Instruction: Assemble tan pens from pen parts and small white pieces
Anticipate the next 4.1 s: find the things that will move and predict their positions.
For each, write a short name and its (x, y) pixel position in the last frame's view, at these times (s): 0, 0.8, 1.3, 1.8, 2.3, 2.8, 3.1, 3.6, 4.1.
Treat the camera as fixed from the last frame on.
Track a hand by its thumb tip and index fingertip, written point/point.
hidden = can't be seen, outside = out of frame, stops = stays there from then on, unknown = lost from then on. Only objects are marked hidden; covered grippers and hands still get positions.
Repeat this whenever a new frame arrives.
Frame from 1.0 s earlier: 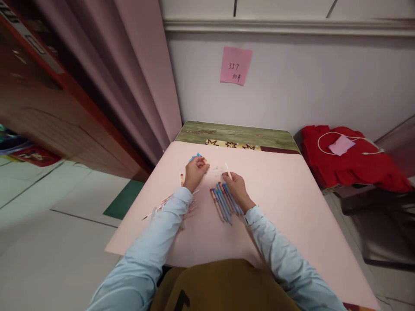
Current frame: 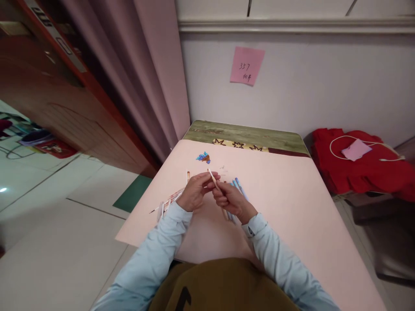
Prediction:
tan pen barrel: (219, 189) (206, 174) hidden hidden hidden hidden hidden hidden hidden
white pen refill: (212, 176) (182, 179) (186, 179) (190, 177) (192, 164) hidden hidden hidden hidden
tan pen: (221, 202) (221, 202) (221, 202) (221, 202) (218, 199) (216, 185) (210, 178) (211, 179) (223, 177)
left hand: (213, 174)/(218, 176) (184, 170)/(181, 174) (182, 173)/(182, 176) (189, 180)/(193, 177) (189, 166)/(191, 164) (189, 168)/(196, 165) (208, 170)/(215, 171) (212, 173)/(212, 176) (223, 173)/(227, 174)
right hand: (216, 180)/(211, 188) (208, 173)/(210, 172) (226, 175)/(226, 180) (223, 206)/(225, 205) (223, 205)/(224, 206) (219, 190)/(221, 192) (213, 180)/(211, 185) (214, 183)/(210, 191) (224, 182)/(221, 192)

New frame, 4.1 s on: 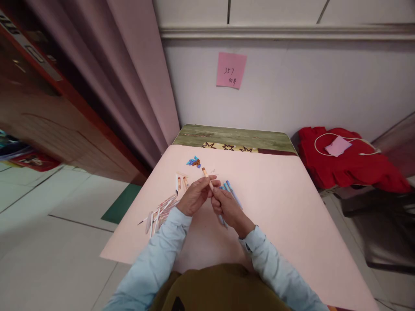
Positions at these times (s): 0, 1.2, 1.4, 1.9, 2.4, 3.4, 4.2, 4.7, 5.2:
tan pen: (210, 183) (213, 181) (217, 180) (226, 185) (230, 179) (222, 186) (201, 193) (198, 183) (198, 184)
tan pen cap: hidden hidden hidden (208, 162) (213, 166) (175, 175) (180, 180) (184, 184) (184, 184)
left hand: (211, 179)/(216, 179) (214, 173)/(217, 176) (217, 172)/(219, 176) (217, 163)/(217, 167) (218, 169)/(218, 167) (181, 178)/(175, 177) (194, 182)/(199, 182) (174, 172)/(173, 177) unknown
right hand: (213, 187)/(211, 198) (216, 187)/(218, 192) (221, 179)/(217, 191) (222, 184)/(226, 187) (229, 178)/(227, 178) (219, 187)/(222, 193) (196, 190)/(195, 191) (197, 184)/(198, 186) (222, 180)/(223, 185)

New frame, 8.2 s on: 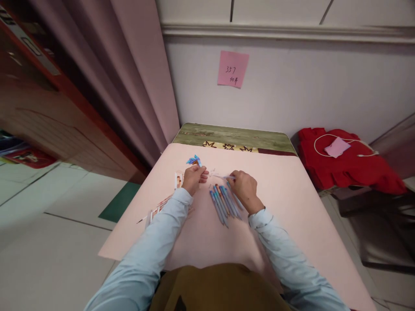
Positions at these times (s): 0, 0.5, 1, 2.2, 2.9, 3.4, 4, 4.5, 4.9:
blue pen: (230, 178) (233, 186) (194, 180) (191, 182) (188, 178) (190, 179) (190, 179) (190, 179) hidden
blue pen cap: (200, 174) (211, 170) (172, 170) (172, 181) (171, 186) stops
blue pen: (216, 207) (216, 207) (216, 207) (216, 207) (216, 207) (216, 207) (216, 204) (211, 196) (209, 191)
left hand: (209, 166)/(206, 170) (220, 172)/(220, 175) (178, 175)/(173, 180) (172, 184)/(170, 181) (168, 182)/(170, 180) (181, 179)/(183, 176) (209, 204)/(207, 207) (212, 194)/(215, 192) (210, 188)/(211, 188)
right hand: (229, 178)/(231, 178) (229, 184)/(234, 189) (198, 182)/(200, 183) (196, 182)/(198, 181) (197, 175)/(193, 177) (231, 204)/(233, 208) (224, 214)/(222, 214) (217, 201)/(212, 209) (213, 196)/(215, 209)

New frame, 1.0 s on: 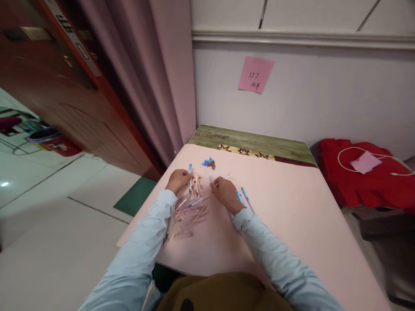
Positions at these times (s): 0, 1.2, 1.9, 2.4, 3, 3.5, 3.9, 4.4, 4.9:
blue pen cap: (190, 169) (188, 180) (186, 184) stops
blue pen: (231, 213) (231, 213) (231, 213) (231, 213) (231, 208) (231, 200) (229, 195) (225, 194) (239, 194)
left hand: (195, 175)/(190, 179) (187, 183)/(185, 179) (184, 180)/(185, 178) (199, 179)/(200, 176) (226, 207)/(223, 210) (232, 198)/(234, 197) (230, 192)/(230, 192) (222, 186)/(223, 187) (222, 173)/(221, 176)
right hand: (214, 184)/(215, 184) (211, 183)/(212, 183) (212, 177)/(208, 178) (246, 210)/(248, 215) (239, 219)/(237, 219) (237, 206)/(230, 214) (233, 201)/(233, 213) (229, 201)/(229, 201) (235, 194)/(239, 197)

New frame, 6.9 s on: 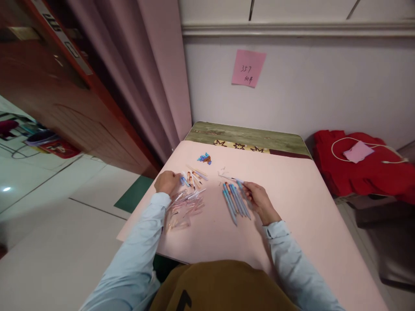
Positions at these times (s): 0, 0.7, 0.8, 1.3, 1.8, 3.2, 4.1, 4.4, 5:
blue pen: (241, 184) (250, 181) (246, 183) (213, 174) (206, 165) (208, 166) (208, 166) hidden hidden
white pen refill: (228, 177) (223, 175) (220, 172) (200, 170) (196, 171) (197, 171) hidden hidden hidden
light blue pen: (243, 192) (243, 192) (243, 192) (243, 192) (243, 192) (243, 192) (228, 188) (221, 185) (220, 186)
right hand: (243, 183)/(245, 187) (252, 179)/(248, 187) (250, 181)/(246, 190) (216, 175)/(215, 178) (206, 164)/(207, 167) (248, 187)/(252, 191) (232, 191)/(227, 198) (227, 191)/(225, 201) (226, 187)/(222, 198)

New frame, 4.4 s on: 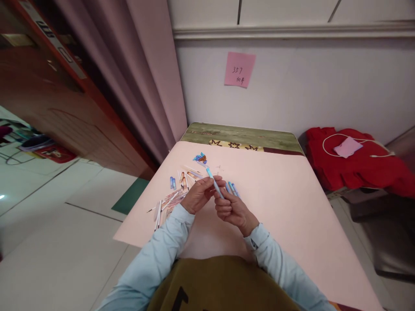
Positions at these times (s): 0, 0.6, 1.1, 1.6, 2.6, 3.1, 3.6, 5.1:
light blue pen: (215, 183) (214, 184) (224, 180) (235, 181) (240, 171) (240, 170) (240, 170) (243, 172)
light blue pen cap: hidden hidden (214, 166) (220, 167) (227, 169) (224, 162) stops
left hand: (215, 179)/(219, 180) (213, 178)/(215, 180) (223, 170)/(223, 173) (221, 173)/(219, 175) (227, 171)/(228, 172) (225, 167)/(225, 163) (229, 166)/(224, 159) (226, 166)/(226, 165)
right hand: (220, 188)/(218, 198) (219, 184)/(216, 196) (226, 184)/(226, 187) (233, 181)/(231, 183) (232, 165)/(235, 171) (234, 167)/(235, 172) (232, 168)/(231, 171) (235, 171)/(235, 175)

